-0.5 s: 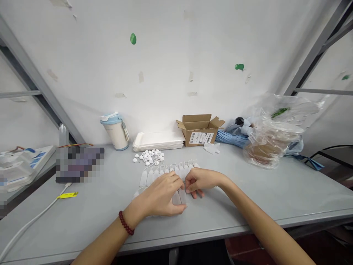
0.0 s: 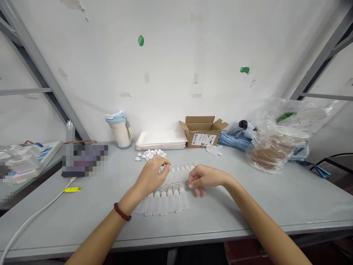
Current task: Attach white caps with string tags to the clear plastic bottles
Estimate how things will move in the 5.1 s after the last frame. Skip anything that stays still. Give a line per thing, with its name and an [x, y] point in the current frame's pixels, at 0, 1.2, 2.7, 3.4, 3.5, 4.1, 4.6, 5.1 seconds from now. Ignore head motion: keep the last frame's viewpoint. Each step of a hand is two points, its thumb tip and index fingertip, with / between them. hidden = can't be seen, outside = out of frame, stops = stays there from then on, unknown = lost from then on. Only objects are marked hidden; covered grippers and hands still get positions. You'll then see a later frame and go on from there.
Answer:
clear plastic bottle: hidden [210, 152] [180, 165] [179, 164] stops
white cap with string tag: hidden [151, 159] [170, 169] [168, 166] stops
left hand: [167, 165]/[171, 168] [146, 161]/[157, 157] [169, 169]/[171, 168] [168, 166]/[169, 166] [168, 166]/[169, 166] [168, 167]/[169, 166] [167, 165]/[167, 164] [166, 163]/[167, 162]
right hand: [191, 187]/[195, 189] [212, 156]/[209, 151] [183, 167]/[180, 162] stops

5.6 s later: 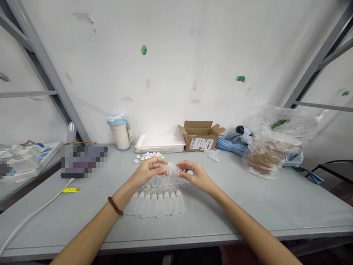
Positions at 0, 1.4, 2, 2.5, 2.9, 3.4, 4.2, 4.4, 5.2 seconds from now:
clear plastic bottle: [174, 170] [178, 171] [180, 174] [185, 184] [187, 195] [187, 201] stops
white cap with string tag: [167, 168] [175, 166] [178, 165] [183, 172] [186, 185] [185, 188] [185, 191] stops
left hand: [167, 169]/[168, 165] [173, 169]/[173, 170] [178, 181]/[178, 166] [184, 191]/[186, 176] [186, 204]/[191, 188] [188, 210]/[188, 200] [162, 166]/[164, 163] [156, 165]/[163, 166] [153, 164]/[163, 163]
right hand: [177, 174]/[176, 169] [176, 170]/[175, 167] [178, 168]/[178, 167] [180, 179]/[181, 179] [187, 191]/[191, 192] [190, 203]/[197, 205] [193, 181]/[194, 185] [207, 159]/[205, 160] [212, 164]/[209, 160]

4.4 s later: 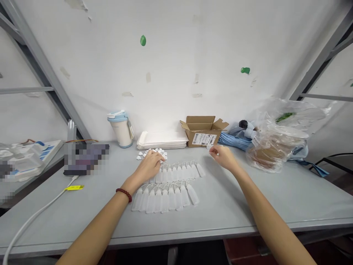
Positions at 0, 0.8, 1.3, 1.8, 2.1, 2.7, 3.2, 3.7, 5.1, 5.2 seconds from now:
clear plastic bottle: [216, 154] [214, 156] [213, 156] [200, 152] [190, 160] [179, 167] [182, 164] stops
white cap with string tag: hidden hidden hidden [161, 152] [170, 155] [177, 161] [179, 160] [182, 160] [176, 163] [174, 163]
left hand: [159, 162]/[166, 163] [155, 161]/[165, 160] [162, 154]/[165, 159] [158, 148]/[164, 148] [168, 155]/[174, 153] [178, 168]/[182, 157] [178, 168]/[183, 158] [179, 167]/[184, 159] [174, 161]/[179, 161] [174, 162]/[178, 161]
right hand: [210, 154]/[208, 156] [214, 159]/[212, 156] [216, 159]/[211, 156] [202, 156]/[198, 153] [187, 163]/[184, 157] [179, 172]/[177, 171] [181, 168]/[179, 159] [182, 168]/[180, 160] [181, 168]/[184, 162] [181, 169]/[183, 164]

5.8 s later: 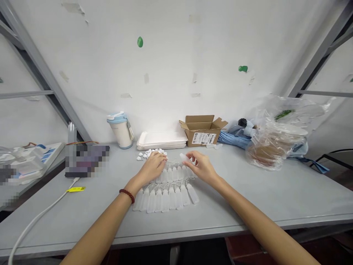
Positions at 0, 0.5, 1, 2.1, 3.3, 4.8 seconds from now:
clear plastic bottle: [185, 158] [185, 158] [186, 158] [181, 161] [184, 161] [194, 182]
white cap with string tag: hidden hidden [167, 156] [179, 155] [182, 158] [192, 173]
left hand: [165, 160]/[170, 161] [169, 160]/[171, 163] [168, 157]/[171, 159] [166, 149]/[184, 152] [174, 160]/[182, 160] [197, 190]/[199, 177]
right hand: [184, 161]/[186, 158] [184, 160]/[186, 159] [185, 161]/[186, 158] [180, 165]/[181, 159] [182, 164]/[186, 157] [192, 177]/[198, 177]

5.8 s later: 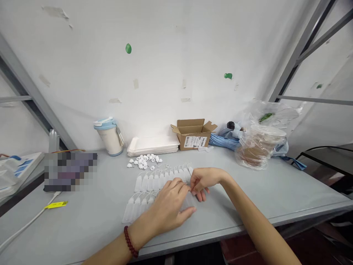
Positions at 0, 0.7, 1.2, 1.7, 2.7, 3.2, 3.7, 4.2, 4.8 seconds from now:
clear plastic bottle: [202, 149] [202, 150] [203, 150] [212, 150] [173, 166] [175, 167] [173, 172] stops
white cap with string tag: hidden hidden hidden [149, 157] [167, 164] [171, 164] [171, 166] [174, 163] [175, 165]
left hand: [194, 209]/[193, 196] [159, 166]/[169, 167] [150, 163]/[162, 159] [153, 156]/[156, 156] [167, 165]/[169, 164] [168, 168]/[174, 167] [170, 166]/[173, 165] [176, 179]/[177, 159] [176, 178]/[180, 164]
right hand: [194, 195]/[197, 197] [204, 152]/[199, 148] [208, 152]/[205, 148] [213, 152]/[214, 152] [174, 171]/[170, 161] [174, 172]/[171, 162] [171, 174]/[171, 167] [176, 168]/[172, 163] [174, 170]/[170, 171]

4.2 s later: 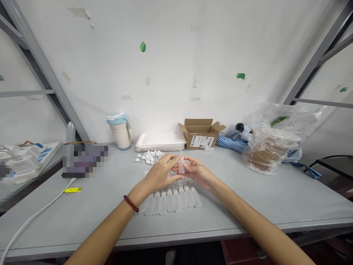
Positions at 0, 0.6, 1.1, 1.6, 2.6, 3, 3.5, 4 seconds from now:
clear plastic bottle: [181, 167] [181, 170] [183, 170] [189, 176] [202, 196] stops
white cap with string tag: [181, 160] [182, 162] [182, 162] [187, 168] hidden hidden [199, 187] [199, 187]
left hand: [183, 175]/[185, 156] [183, 174]/[187, 161] [182, 173]/[186, 163] [192, 184]/[190, 171] [209, 207]/[204, 194] [210, 205]/[203, 191] [157, 158]/[161, 160] [160, 163]/[160, 165]
right hand: [184, 164]/[179, 160] [181, 166]/[177, 167] [181, 165]/[179, 164] [186, 172]/[185, 172] [204, 196]/[208, 195] [205, 192]/[208, 192] [213, 153]/[211, 148] [212, 154]/[204, 149]

